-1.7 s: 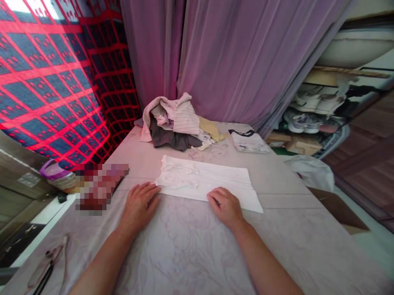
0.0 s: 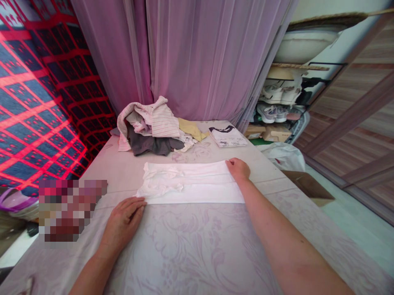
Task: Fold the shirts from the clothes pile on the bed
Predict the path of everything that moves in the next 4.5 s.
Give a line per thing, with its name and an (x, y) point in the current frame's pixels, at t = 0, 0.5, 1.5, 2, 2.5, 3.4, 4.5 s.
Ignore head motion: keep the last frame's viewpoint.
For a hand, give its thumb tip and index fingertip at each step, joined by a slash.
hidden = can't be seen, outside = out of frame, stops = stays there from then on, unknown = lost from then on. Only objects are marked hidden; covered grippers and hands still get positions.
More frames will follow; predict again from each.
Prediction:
right hand: (227, 162)/(228, 165) (202, 165)/(200, 165) (181, 172)/(180, 164) (207, 171)/(207, 163) (216, 168)/(217, 162) (207, 181)/(207, 170) (236, 194)/(233, 185)

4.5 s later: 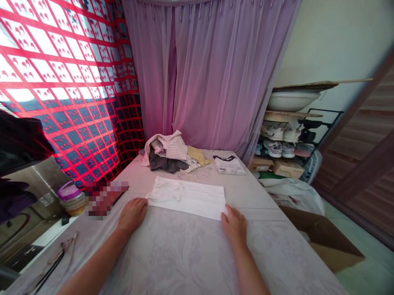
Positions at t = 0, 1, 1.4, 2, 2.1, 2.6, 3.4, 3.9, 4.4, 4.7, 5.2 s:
plain white shirt: (188, 197) (185, 195) (185, 196) (197, 199) (200, 200) (185, 198) (183, 200) (193, 205) (190, 201) (190, 193) (193, 202)
left hand: (145, 207)/(148, 206) (215, 224)/(217, 205) (215, 212)/(218, 204) (227, 215)/(229, 206) (228, 213)/(232, 205) (173, 196)/(170, 194) (161, 199)/(159, 201) (175, 188)/(172, 184) (190, 226)/(190, 221) (176, 206)/(178, 207) (177, 174)/(178, 176)
right hand: (225, 214)/(225, 206) (222, 206)/(225, 201) (229, 202)/(224, 190) (236, 190)/(231, 191) (237, 187)/(233, 190) (182, 177)/(178, 180) (194, 190)/(198, 192) (212, 205)/(213, 206) (214, 214)/(207, 208) (210, 193)/(205, 191) (208, 175)/(208, 172)

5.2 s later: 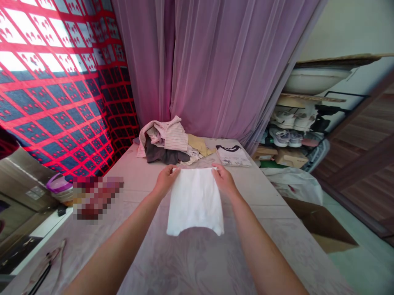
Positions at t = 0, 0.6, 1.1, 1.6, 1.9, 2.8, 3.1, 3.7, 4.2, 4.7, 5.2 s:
left hand: (178, 170)/(178, 172) (173, 196)/(173, 192) (180, 205)/(182, 196) (182, 210)/(181, 198) (180, 210)/(179, 200) (185, 188)/(183, 179) (169, 182)/(172, 177) (174, 180)/(178, 177) (169, 179)/(174, 176) (188, 199)/(186, 187) (184, 203)/(185, 193)
right hand: (213, 171)/(212, 166) (213, 193)/(213, 189) (210, 193)/(211, 180) (206, 201)/(210, 188) (209, 200)/(212, 189) (195, 187)/(195, 179) (195, 188)/(195, 180) (194, 188)/(195, 180) (194, 188)/(195, 179) (197, 190)/(197, 182) (202, 197)/(198, 190)

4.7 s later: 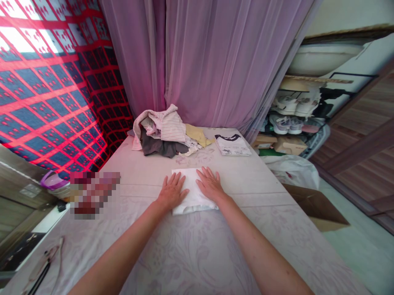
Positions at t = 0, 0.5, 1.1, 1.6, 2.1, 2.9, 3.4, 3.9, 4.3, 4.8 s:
plain white shirt: (193, 192) (193, 192) (194, 191) (197, 148) (194, 189) stops
left hand: (188, 191)/(186, 178) (184, 194)/(185, 185) (175, 174)/(174, 173) (174, 151)/(178, 149) (171, 197)/(179, 195) (179, 187)/(178, 177) (186, 202)/(182, 185) (185, 199)/(181, 186) (177, 195)/(180, 190) (176, 195)/(180, 190)
right hand: (197, 181)/(196, 172) (202, 187)/(198, 181) (207, 172)/(205, 171) (221, 151)/(215, 148) (220, 202)/(209, 202) (218, 180)/(214, 181) (211, 180)/(211, 171) (208, 181)/(206, 177) (227, 180)/(224, 178) (228, 182)/(224, 180)

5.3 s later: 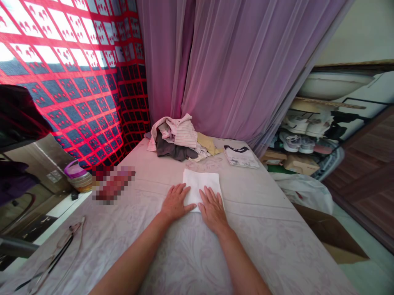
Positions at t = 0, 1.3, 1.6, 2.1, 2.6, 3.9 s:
plain white shirt: (202, 188) (203, 190) (203, 186) (202, 167) (205, 145) (193, 189)
left hand: (195, 206)/(190, 188) (182, 197)/(185, 199) (180, 194)/(183, 191) (193, 189)/(194, 176) (185, 152)/(192, 145) (191, 189)/(186, 175)
right hand: (201, 202)/(199, 191) (186, 206)/(185, 201) (196, 189)/(193, 193) (218, 158)/(216, 157) (222, 150)/(222, 146) (209, 178)/(209, 180)

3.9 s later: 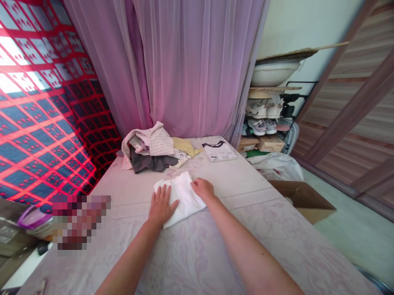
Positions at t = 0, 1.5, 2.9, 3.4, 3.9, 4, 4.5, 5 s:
plain white shirt: (180, 198) (179, 197) (218, 124) (220, 149) stops
left hand: (177, 199)/(170, 186) (169, 229)/(169, 223) (214, 131)/(214, 132) (215, 160)/(215, 153) (213, 166)/(213, 156) (212, 168)/(212, 157) (206, 184)/(203, 175) (185, 214)/(183, 200)
right hand: (193, 182)/(194, 184) (205, 211)/(197, 203) (238, 127)/(232, 126) (236, 156)/(231, 152) (234, 160)/(229, 151) (232, 162)/(227, 152) (228, 175)/(228, 168) (214, 199)/(213, 191)

